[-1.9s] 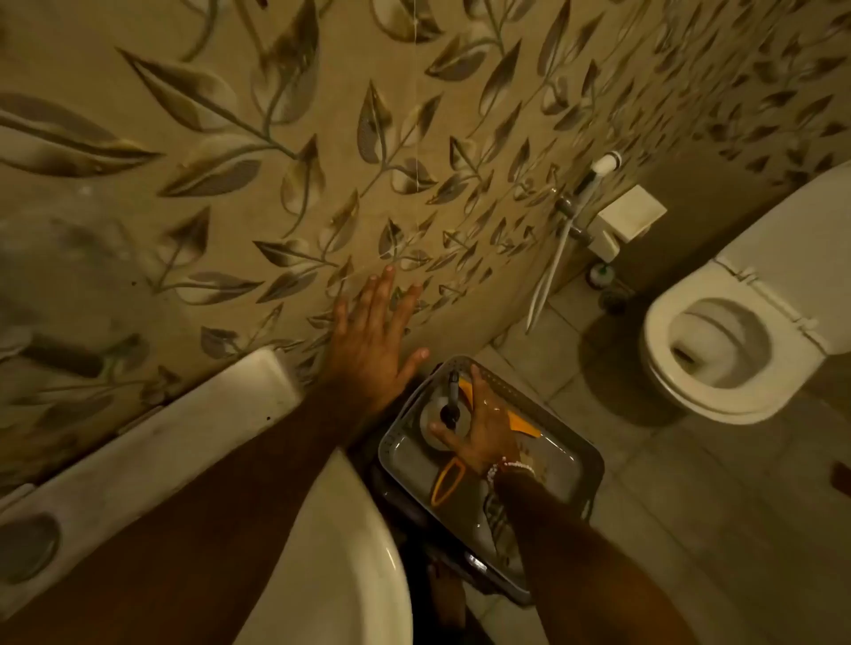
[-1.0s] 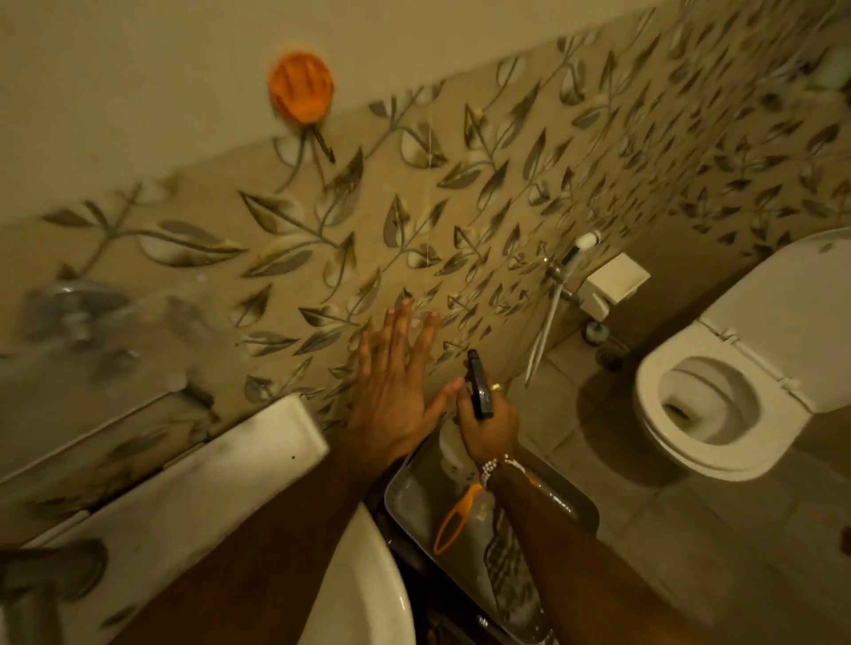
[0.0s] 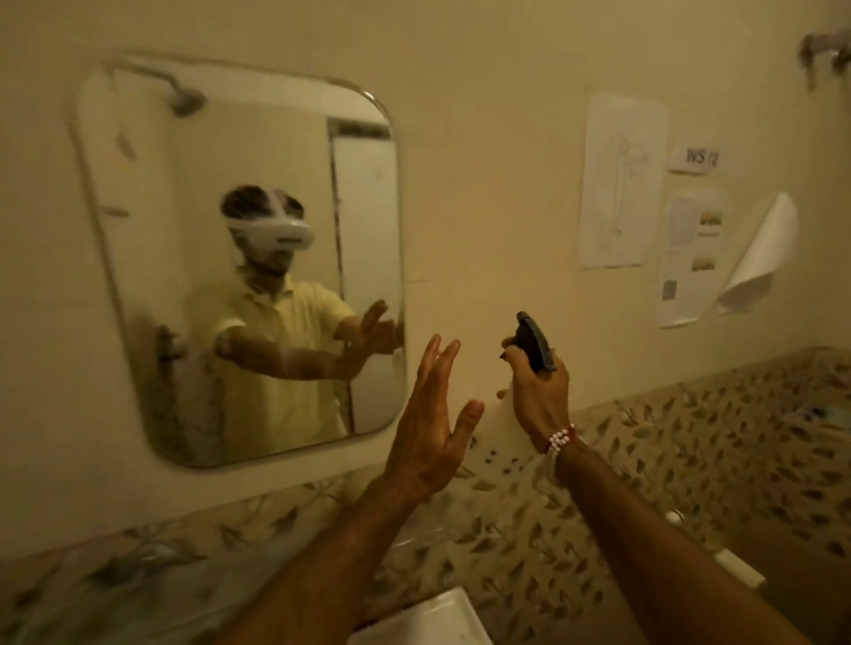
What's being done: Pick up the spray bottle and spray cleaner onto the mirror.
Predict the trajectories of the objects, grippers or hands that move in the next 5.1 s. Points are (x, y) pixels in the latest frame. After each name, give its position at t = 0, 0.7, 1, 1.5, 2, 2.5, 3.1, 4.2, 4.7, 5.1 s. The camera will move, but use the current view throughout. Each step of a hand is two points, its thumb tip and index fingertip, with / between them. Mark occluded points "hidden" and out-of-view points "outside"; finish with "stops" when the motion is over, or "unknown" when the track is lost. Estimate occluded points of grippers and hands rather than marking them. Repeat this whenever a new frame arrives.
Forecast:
white spray bottle with black nozzle: (511, 415) (400, 284) (415, 274) (322, 266) (316, 355) (399, 332) (386, 397) (300, 552) (414, 539) (400, 463)
left hand: (472, 392)/(447, 336) (213, 257)/(181, 201) (187, 248)/(153, 194) (94, 246)/(57, 190) (86, 279)/(54, 228) (129, 287)/(96, 235) (125, 326)/(95, 276) (112, 399)/(82, 348) (210, 411)/(184, 365) (208, 385)/(179, 340)
right hand: (505, 347)/(498, 345) (392, 186)/(394, 197) (396, 170)/(397, 190) (272, 134)/(270, 167) (265, 239)/(272, 256) (382, 229)/(382, 249) (365, 304)/(370, 316) (259, 459)/(272, 474) (389, 451)/(395, 463) (373, 371)/(382, 385)

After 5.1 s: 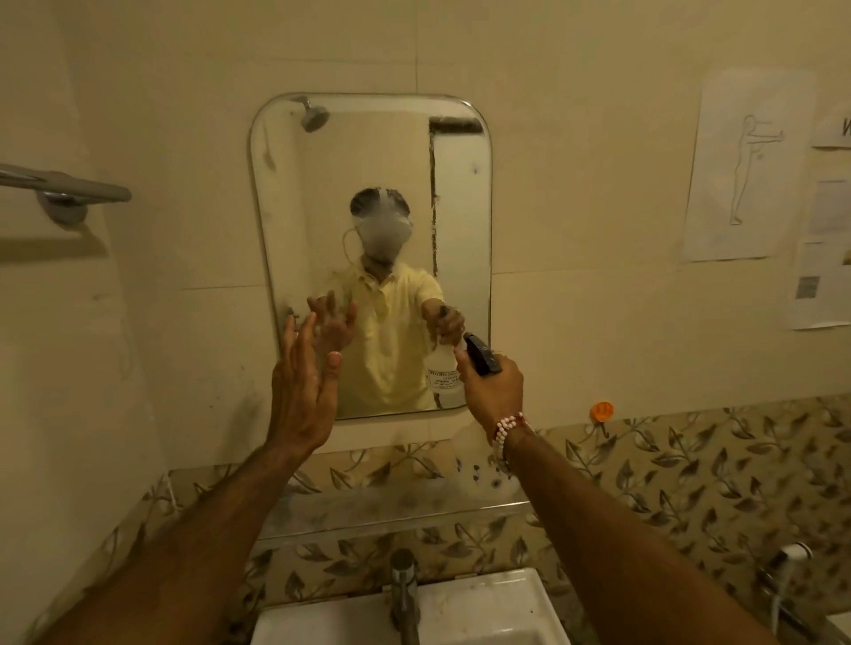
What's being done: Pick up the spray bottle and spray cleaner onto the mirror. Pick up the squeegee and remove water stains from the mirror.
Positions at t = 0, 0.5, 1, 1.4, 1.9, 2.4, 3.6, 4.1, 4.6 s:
white spray bottle with black nozzle: (479, 434) (396, 434) (431, 438) (546, 461) (711, 526) (701, 605) outside stops
left hand: (331, 350)/(311, 315) (278, 347)/(257, 310) (321, 344)/(302, 307) (454, 356)/(440, 319) (642, 435)/(620, 403) (659, 546)/(637, 515) (631, 641)/(624, 603) outside/(626, 608) (676, 595)/(665, 557)
right hand: (458, 351)/(466, 364) (364, 345)/(375, 357) (404, 352)/(414, 368) (527, 368)/(529, 389) (694, 442)/(699, 464) (684, 550)/(698, 554) outside unknown

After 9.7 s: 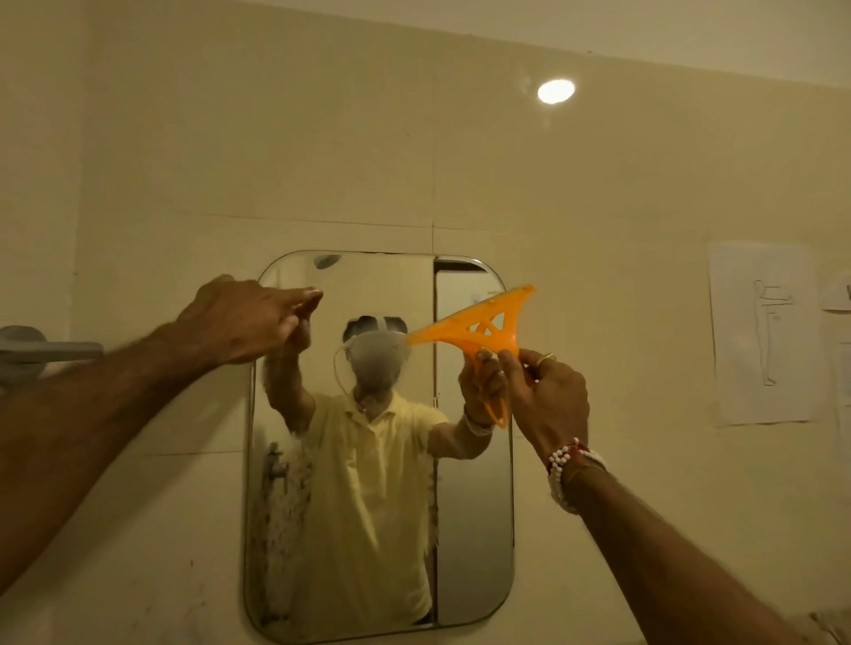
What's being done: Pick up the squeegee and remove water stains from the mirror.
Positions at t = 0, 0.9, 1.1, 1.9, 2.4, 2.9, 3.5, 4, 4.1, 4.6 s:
orange squeegee: (492, 332) (497, 346) (490, 357) (309, 381) (310, 422) (324, 425) (483, 425) (497, 481) (495, 490) (441, 502)
left hand: (304, 300)/(318, 271) (288, 320)/(328, 282) (286, 316)/(329, 279) (282, 300)/(318, 282) (289, 295)/(316, 285) (297, 335)/(315, 289) (306, 359)/(314, 290) (306, 382)/(317, 312) stops
right hand: (509, 347)/(512, 349) (499, 361)/(496, 376) (492, 374)/(484, 391) (293, 391)/(264, 425) (299, 448)/(288, 481) (329, 447)/(347, 476) (499, 440)/(533, 475) (505, 506)/(513, 551) (499, 515)/(503, 563) (429, 520)/(386, 563)

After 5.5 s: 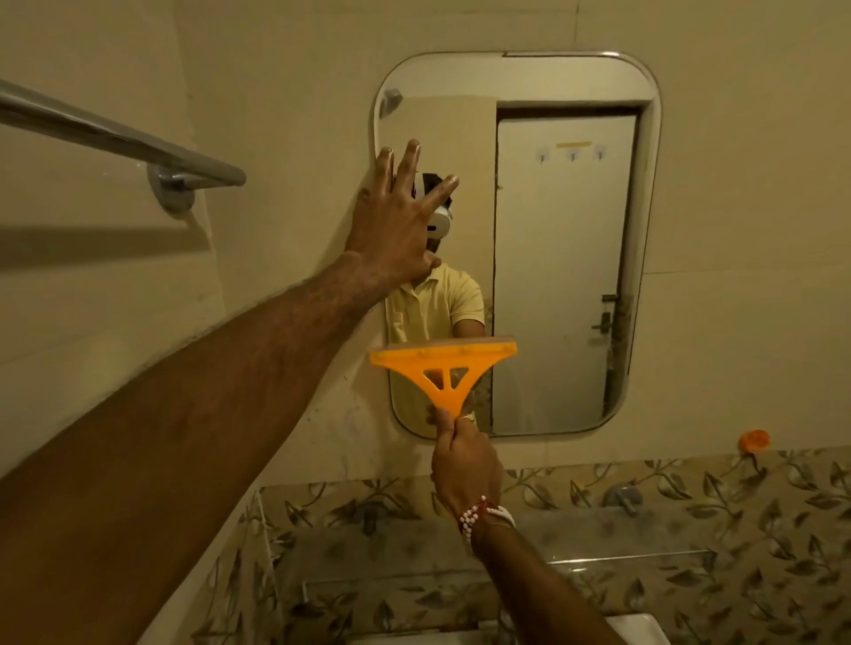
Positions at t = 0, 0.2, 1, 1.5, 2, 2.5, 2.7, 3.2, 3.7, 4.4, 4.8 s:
orange squeegee: (447, 386) (456, 387) (604, 385) (608, 431) (523, 438) (447, 448) (450, 456) (446, 428) (565, 425) (654, 422) (662, 406)
left hand: (442, 260)/(450, 171) (438, 300)/(450, 216) (439, 308)/(449, 225) (435, 309)/(443, 226) (434, 308)/(445, 226) (434, 312)/(445, 230) (434, 312)/(444, 229) (430, 311)/(439, 228) (437, 309)/(446, 227) (441, 308)/(446, 236) (515, 346)/(503, 269)
right hand: (445, 406)/(435, 432) (456, 410)/(460, 445) (617, 408)/(645, 439) (609, 451)/(601, 496) (514, 455)/(479, 491) (442, 469)/(422, 509) (452, 477)/(443, 518) (457, 446)/(495, 472) (581, 440)/(622, 458) (662, 436)/(706, 457) (673, 426)/(708, 461)

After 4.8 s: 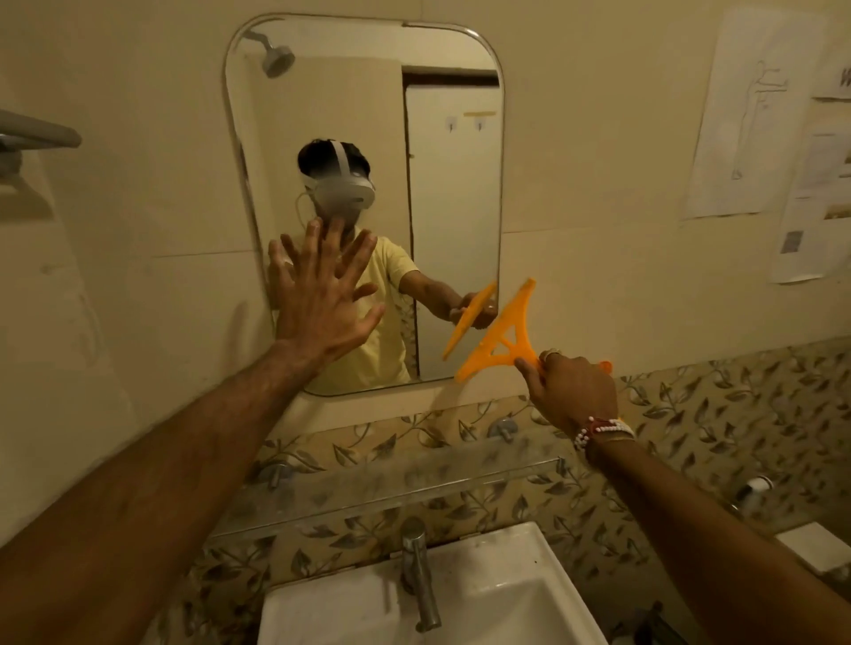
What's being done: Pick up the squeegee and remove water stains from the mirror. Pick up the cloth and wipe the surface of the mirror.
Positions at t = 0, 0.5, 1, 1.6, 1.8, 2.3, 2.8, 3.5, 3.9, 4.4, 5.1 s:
orange squeegee: (509, 343) (601, 392) (713, 466) (731, 622) outside outside outside outside outside hidden hidden
beige checked cloth: hidden hidden outside outside outside outside outside (743, 624) (663, 461) (546, 327) (463, 100)
left hand: (386, 301)/(368, 231) (520, 369)/(499, 309) (657, 446)/(627, 395) (689, 599)/(684, 597) outside outside outside (721, 613)/(727, 614) (638, 448)/(637, 433) (451, 291)/(453, 259) (357, 250)/(337, 161)
right hand: (519, 359)/(547, 385) (606, 414)/(610, 441) (713, 501)/(701, 503) outside outside outside outside (744, 633)/(741, 620) (657, 465)/(647, 452) (545, 321)/(553, 310) (455, 93)/(483, 62)

